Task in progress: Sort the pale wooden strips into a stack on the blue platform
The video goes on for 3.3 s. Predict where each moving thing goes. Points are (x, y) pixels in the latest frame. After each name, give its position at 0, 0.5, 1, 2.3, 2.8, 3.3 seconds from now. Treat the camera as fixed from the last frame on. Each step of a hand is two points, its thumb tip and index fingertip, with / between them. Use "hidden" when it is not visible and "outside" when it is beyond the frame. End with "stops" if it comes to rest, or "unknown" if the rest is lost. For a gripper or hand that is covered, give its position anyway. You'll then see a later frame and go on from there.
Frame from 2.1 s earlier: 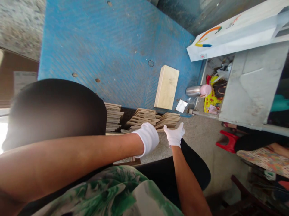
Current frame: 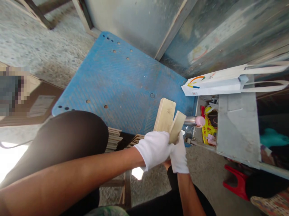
pale wooden strip: (175, 129) (168, 118) (166, 115) (169, 118) stops
pale wooden strip: hidden hidden hidden (155, 159) (154, 159) (167, 161)
right hand: (163, 139)/(175, 129) (160, 121)/(175, 117) (158, 119)/(173, 116) (158, 152)/(180, 155) (158, 152)/(179, 154) (171, 157)/(192, 157)

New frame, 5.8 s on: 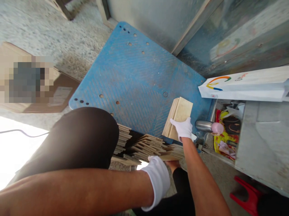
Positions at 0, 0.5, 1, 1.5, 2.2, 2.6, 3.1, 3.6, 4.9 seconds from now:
pale wooden strip: hidden (164, 158) (168, 161) (163, 161) (172, 162) (206, 186) (206, 176) (199, 153) (182, 117)
right hand: (170, 120)/(186, 118) (170, 118)/(185, 118) (186, 145)/(194, 149) (166, 152)/(188, 156) (175, 153)/(194, 155) (208, 185)/(250, 192) (203, 181)/(232, 175) (172, 167)/(192, 152) (171, 119)/(187, 118)

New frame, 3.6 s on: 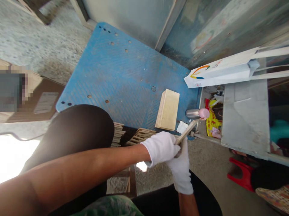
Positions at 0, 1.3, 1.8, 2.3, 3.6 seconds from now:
pale wooden strip: (184, 134) (171, 108) stops
pale wooden strip: hidden hidden (156, 144) (161, 148) (180, 157)
right hand: (164, 152)/(182, 137) (161, 111)/(176, 108) (171, 110)/(182, 110) (167, 144)/(183, 145) (185, 154)/(211, 155)

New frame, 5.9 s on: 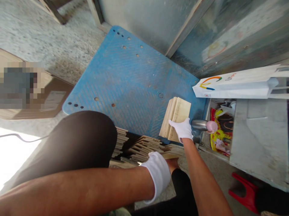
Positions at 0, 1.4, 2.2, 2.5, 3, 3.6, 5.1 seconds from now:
pale wooden strip: (166, 156) (167, 158) (166, 160) (177, 163) (210, 195) (198, 161) (179, 118)
left hand: (162, 181)/(163, 175) (159, 180)/(161, 176) (155, 179)/(154, 179) (161, 177)/(163, 174) (187, 183)/(183, 171) (189, 171)/(178, 171) (185, 166)/(192, 158)
right hand: (169, 121)/(185, 119) (169, 154)/(188, 158) (169, 151)/(186, 153) (178, 155)/(199, 159) (207, 190)/(245, 193) (177, 172)/(199, 161) (169, 119)/(183, 118)

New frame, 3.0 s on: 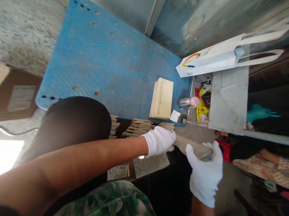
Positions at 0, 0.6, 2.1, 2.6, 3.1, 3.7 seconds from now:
pale wooden strip: (187, 146) (180, 126) (163, 96) (164, 95) (165, 97) (165, 97)
left hand: (173, 146)/(170, 139) (174, 137)/(165, 140) (171, 135)/(177, 129) (169, 136)/(173, 134) (152, 153)/(152, 153) (149, 152)/(148, 152)
right hand: (187, 145)/(214, 142) (165, 141)/(184, 130) (156, 101)/(169, 98) (155, 100)/(170, 97) (168, 121)/(177, 122) (159, 129)/(176, 129)

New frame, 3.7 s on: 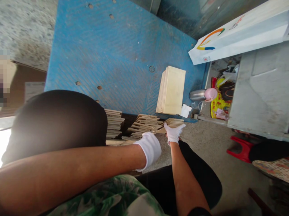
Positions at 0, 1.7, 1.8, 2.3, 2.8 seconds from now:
pale wooden strip: (161, 131) (193, 134) (192, 130) (189, 114) (186, 92)
left hand: (154, 151)/(153, 151) (180, 141)/(175, 139) (181, 140)/(175, 140) (185, 126)/(179, 129) (181, 115)/(174, 113)
right hand: (166, 124)/(185, 125) (186, 139)/(213, 130) (180, 138)/(203, 128) (168, 129)/(192, 117) (171, 101)/(193, 93)

